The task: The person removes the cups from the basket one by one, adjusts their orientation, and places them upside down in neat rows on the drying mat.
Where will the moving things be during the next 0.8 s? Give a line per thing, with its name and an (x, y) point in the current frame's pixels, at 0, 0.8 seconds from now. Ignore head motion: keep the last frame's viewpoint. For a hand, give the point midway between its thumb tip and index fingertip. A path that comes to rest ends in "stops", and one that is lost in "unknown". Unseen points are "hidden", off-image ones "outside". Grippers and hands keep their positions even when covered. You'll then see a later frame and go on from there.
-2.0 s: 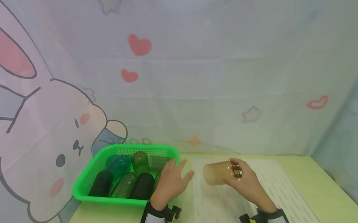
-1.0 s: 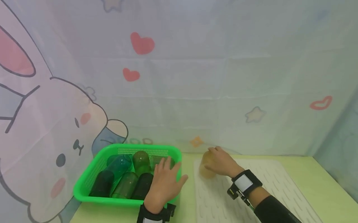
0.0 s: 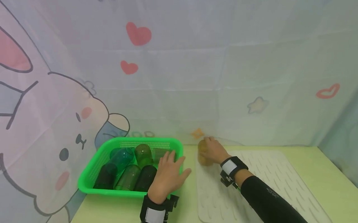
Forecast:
right hand: (206, 142) (218, 148)

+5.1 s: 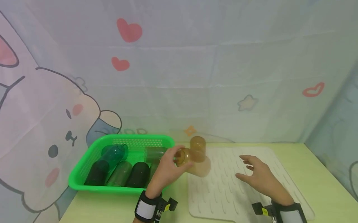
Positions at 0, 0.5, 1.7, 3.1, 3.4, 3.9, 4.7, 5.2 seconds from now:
amber plastic cup: (193, 162) (202, 168) (211, 175) (228, 157) (232, 154) (230, 150) stops
left hand: (194, 151) (203, 157) (213, 166) (202, 175) stops
right hand: (238, 161) (228, 164) (214, 172) (230, 154) (232, 151) (231, 148) (230, 146) (234, 146)

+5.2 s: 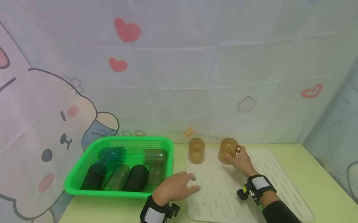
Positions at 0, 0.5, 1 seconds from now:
left hand: (202, 179) (204, 180) (182, 169)
right hand: (233, 147) (235, 154) (232, 159)

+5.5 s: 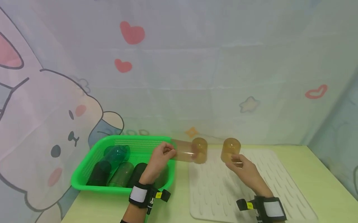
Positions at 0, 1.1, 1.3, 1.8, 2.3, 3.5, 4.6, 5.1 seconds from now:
pink plastic cup: (184, 151) (211, 161) (212, 161) (214, 160) (218, 162) (256, 163) (262, 150) (261, 150)
left hand: (181, 147) (204, 158) (206, 157) (207, 157) (193, 157) (192, 162) (190, 164) (195, 167)
right hand: (229, 155) (222, 155) (221, 153) (223, 151) (224, 150) (253, 149) (257, 139) (258, 137)

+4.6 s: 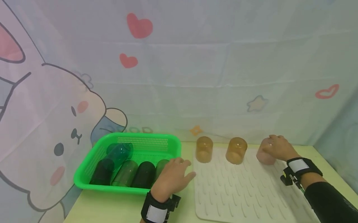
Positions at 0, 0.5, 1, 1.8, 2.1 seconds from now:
left hand: (197, 164) (201, 168) (204, 172) (198, 170) (184, 162)
right hand: (263, 140) (264, 137) (256, 147) (240, 160) (241, 161)

